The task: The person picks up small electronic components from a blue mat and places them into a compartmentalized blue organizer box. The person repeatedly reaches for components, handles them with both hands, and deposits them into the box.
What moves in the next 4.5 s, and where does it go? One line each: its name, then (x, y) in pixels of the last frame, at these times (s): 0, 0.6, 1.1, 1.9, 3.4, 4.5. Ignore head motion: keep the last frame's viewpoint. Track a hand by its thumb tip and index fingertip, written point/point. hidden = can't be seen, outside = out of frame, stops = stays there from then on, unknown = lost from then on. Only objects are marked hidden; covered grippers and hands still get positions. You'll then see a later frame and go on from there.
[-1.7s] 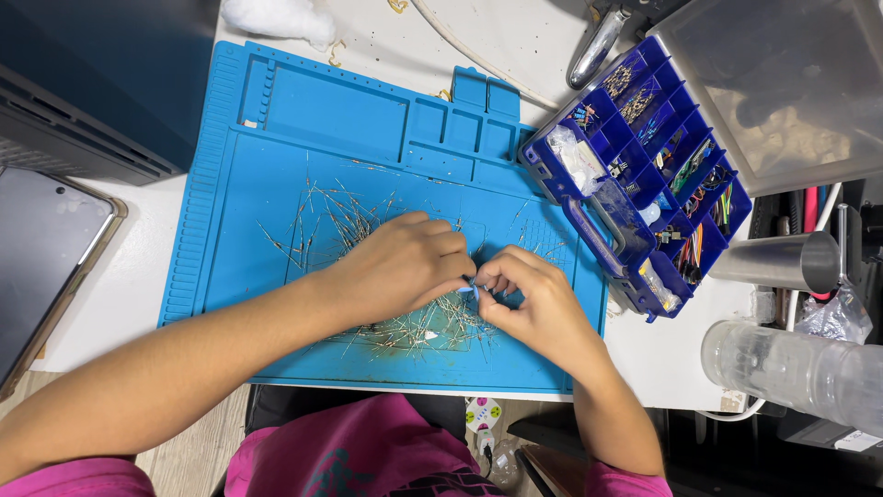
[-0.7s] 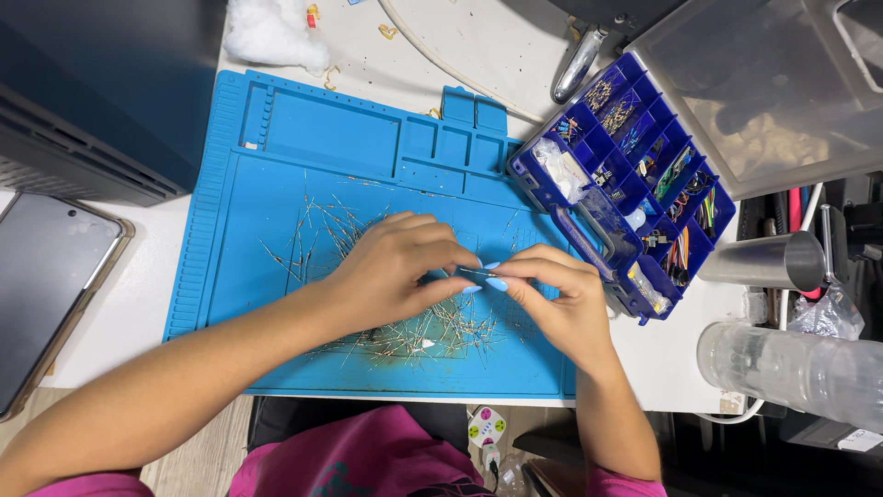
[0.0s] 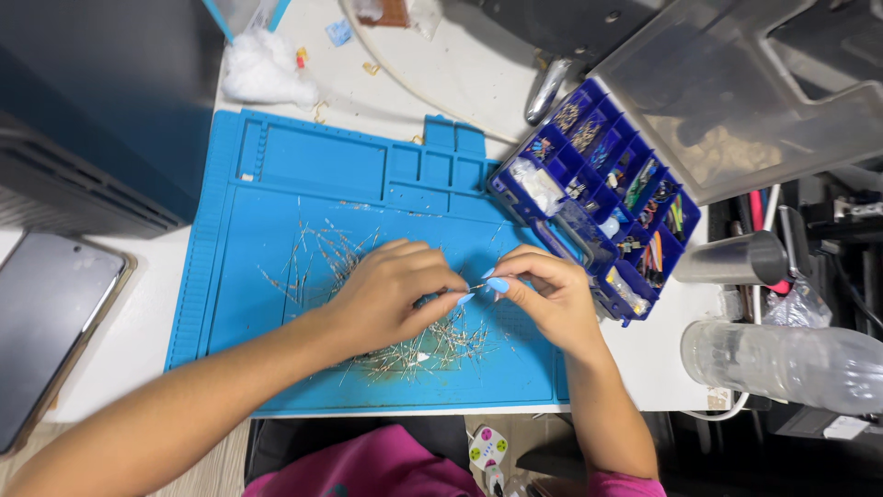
thin wire-lead resistor: (477, 286) (596, 132) hidden hidden hidden hidden
left hand: (459, 292)/(465, 294) (451, 288)/(452, 288) (438, 277)/(437, 277) (446, 297)/(443, 297) stops
right hand: (495, 280)/(492, 278) (616, 131)/(613, 127) (532, 220)/(529, 207) (617, 147)/(603, 136) (597, 145)/(592, 142) (618, 134)/(614, 132)

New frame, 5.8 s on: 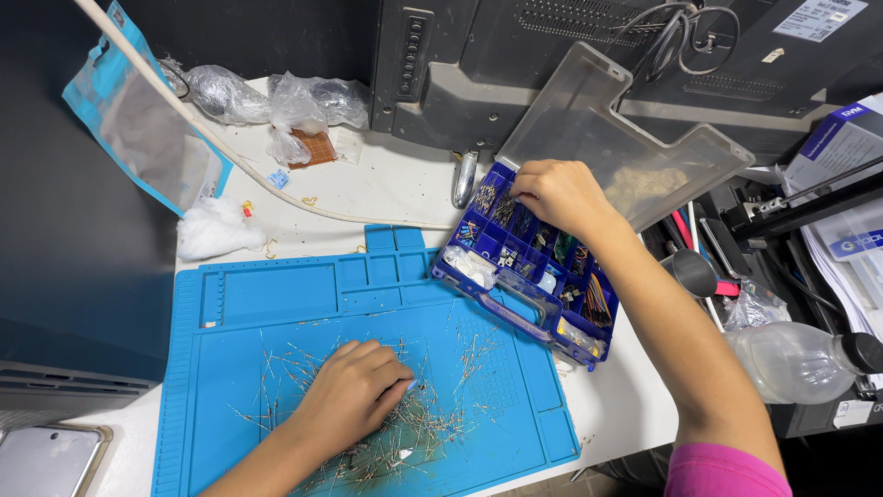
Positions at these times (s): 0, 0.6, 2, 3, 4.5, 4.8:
thin wire-lead resistor: hidden hidden hidden (415, 377) (413, 357) (416, 354)
left hand: (411, 382)/(409, 382) (410, 381)/(407, 383) (395, 364)/(397, 358) (397, 373)/(387, 376) (399, 351)/(396, 366) (406, 363)/(406, 367)
right hand: (522, 193)/(517, 197) (530, 190)/(527, 193) (438, 369)/(421, 359) (426, 387)/(419, 375) (431, 350)/(424, 349) (434, 348)/(427, 347)

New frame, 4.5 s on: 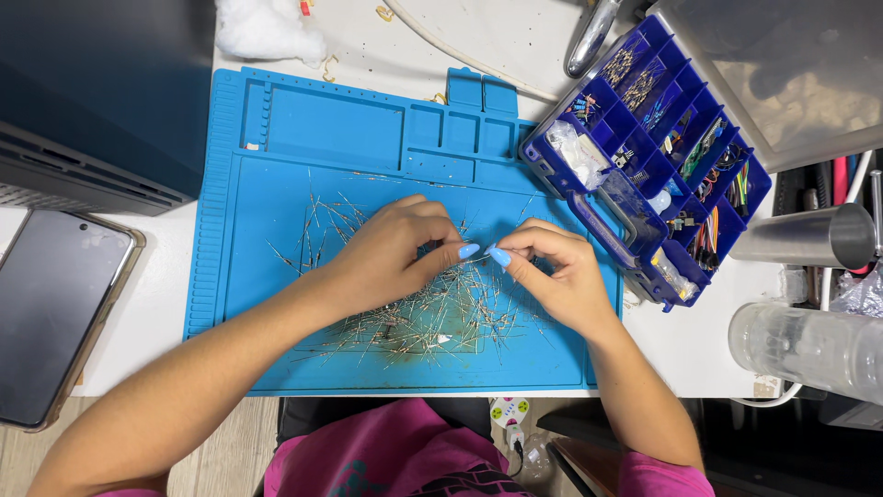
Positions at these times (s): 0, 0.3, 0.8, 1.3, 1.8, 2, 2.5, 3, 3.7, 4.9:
thin wire-lead resistor: (477, 257) (482, 254) (486, 255) (491, 263) (667, 108) (652, 93) hidden hidden hidden hidden
small bunch of wire-lead resistors: hidden hidden hidden hidden hidden hidden hidden hidden (479, 273) (497, 260)
left hand: (465, 246)/(456, 261) (471, 262)/(468, 266) (470, 273)/(475, 266) (483, 280)/(484, 274) (478, 273)/(481, 269) (474, 263)/(475, 258) (444, 253)/(447, 243) (451, 295)/(454, 270) (455, 285)/(455, 278) (476, 274)/(475, 273)
right hand: (499, 254)/(492, 251) (502, 252)/(495, 249) (501, 255)/(498, 250) (504, 259)/(501, 259) (673, 105)/(670, 117) (678, 84)/(676, 93) (528, 223)/(523, 211) (543, 278)/(533, 268) (506, 278)/(497, 263) (517, 250)/(516, 246)

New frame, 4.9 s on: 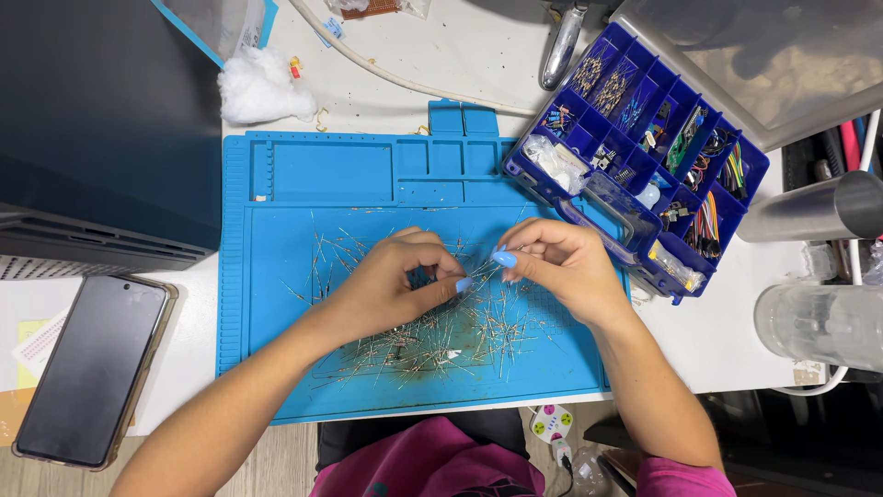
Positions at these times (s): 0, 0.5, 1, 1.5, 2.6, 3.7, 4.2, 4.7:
small bunch of wire-lead resistors: (484, 272) (485, 279) (474, 278) (467, 282) (485, 282) (485, 290) (634, 94) hidden
left hand: (464, 287)/(463, 286) (462, 280)/(465, 280) (464, 280)/(465, 280) (465, 288)/(460, 287) (474, 299)/(474, 299) (482, 303)/(480, 321) (467, 294)/(468, 304) (439, 285)/(444, 280)
right hand: (503, 260)/(502, 256) (500, 272)/(499, 262) (488, 283)/(484, 276) (481, 285)/(479, 278) (497, 269)/(492, 265) (485, 282)/(482, 275) (666, 74)/(668, 75) (571, 193)/(578, 176)

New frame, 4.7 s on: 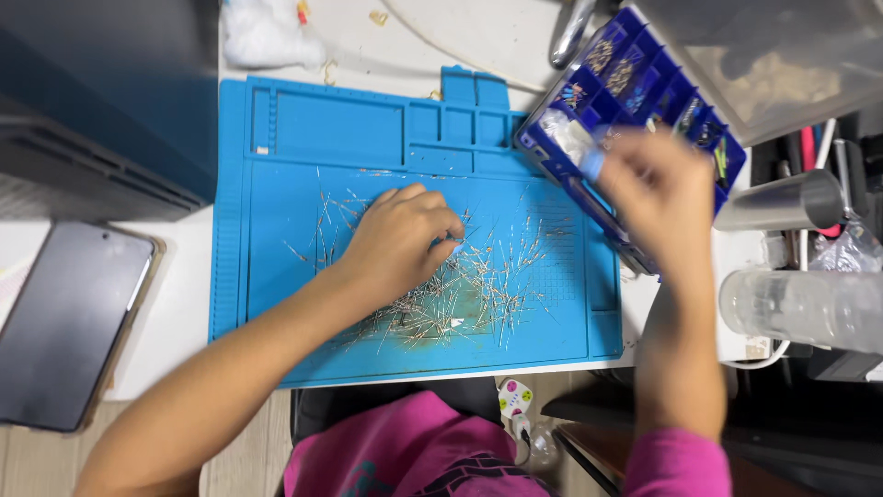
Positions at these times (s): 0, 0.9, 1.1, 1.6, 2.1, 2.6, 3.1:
tiny dark electronic component: hidden hidden hidden (405, 307) (459, 296) hidden hidden
left hand: (450, 248)/(455, 242) (399, 252)/(378, 236) (401, 271)/(378, 248) (402, 287)/(396, 271) (403, 319)/(405, 313) (412, 322)/(409, 318) (432, 263)/(436, 262)
right hand: (594, 161)/(599, 146) (426, 360)/(417, 316) (436, 338)/(431, 308) (406, 315)/(411, 305) (464, 300)/(469, 299) (602, 185)/(610, 183) (649, 110)/(641, 106)

